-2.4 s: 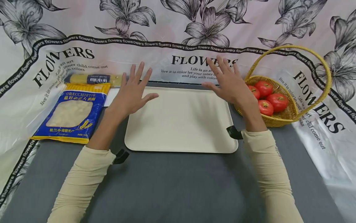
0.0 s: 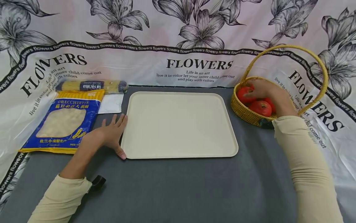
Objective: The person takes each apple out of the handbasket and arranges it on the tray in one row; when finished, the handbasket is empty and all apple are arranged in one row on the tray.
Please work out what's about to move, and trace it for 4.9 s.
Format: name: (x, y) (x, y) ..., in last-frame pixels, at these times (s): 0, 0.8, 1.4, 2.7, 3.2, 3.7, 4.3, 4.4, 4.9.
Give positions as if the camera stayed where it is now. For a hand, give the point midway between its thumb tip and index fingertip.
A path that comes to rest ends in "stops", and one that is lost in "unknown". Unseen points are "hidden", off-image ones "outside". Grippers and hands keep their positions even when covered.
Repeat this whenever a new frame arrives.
red apple: (246, 95) (244, 94) (248, 89) (198, 78) (160, 80) (140, 89) (136, 94) stops
right hand: (246, 92) (244, 94) (247, 91) (198, 78) (161, 81) (141, 90) (138, 95) stops

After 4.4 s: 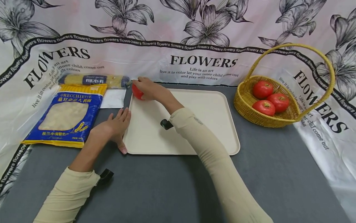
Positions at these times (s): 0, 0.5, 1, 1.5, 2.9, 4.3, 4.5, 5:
red apple: (264, 108) (264, 108) (264, 108) (264, 108) (264, 108) (264, 108) (261, 106) (262, 101)
right hand: (141, 91) (139, 91) (138, 91) (140, 88) (212, 74) (263, 106) (262, 106) (262, 101)

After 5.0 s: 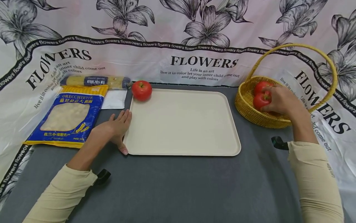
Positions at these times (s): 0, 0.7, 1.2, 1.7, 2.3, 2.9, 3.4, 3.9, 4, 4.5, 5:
red apple: (263, 101) (252, 90) (231, 84) (200, 84) (171, 90) (166, 92) (167, 92) stops
right hand: (263, 101) (252, 89) (231, 85) (201, 84) (172, 90) (168, 92) (168, 91) (173, 86) (176, 85) (193, 83) (228, 72)

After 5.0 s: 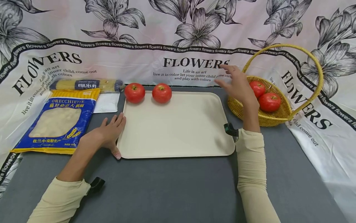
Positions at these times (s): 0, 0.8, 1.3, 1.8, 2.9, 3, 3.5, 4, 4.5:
red apple: (270, 102) (270, 102) (272, 101) (268, 103) (248, 78) (237, 76) (198, 87) (189, 95) (190, 95)
right hand: (219, 73) (267, 89) (271, 97) (267, 101) (246, 74) (236, 73) (199, 86) (189, 94) (192, 90)

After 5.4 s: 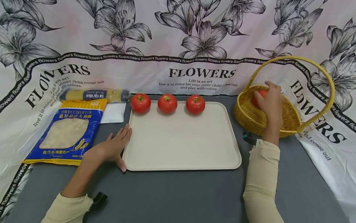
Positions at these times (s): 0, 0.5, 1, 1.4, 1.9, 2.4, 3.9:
red apple: (260, 99) (261, 100) (259, 102) (260, 103) (266, 97) (268, 88) (216, 106)
right hand: (262, 86) (263, 98) (261, 101) (260, 103) (266, 95) (268, 88) (219, 105)

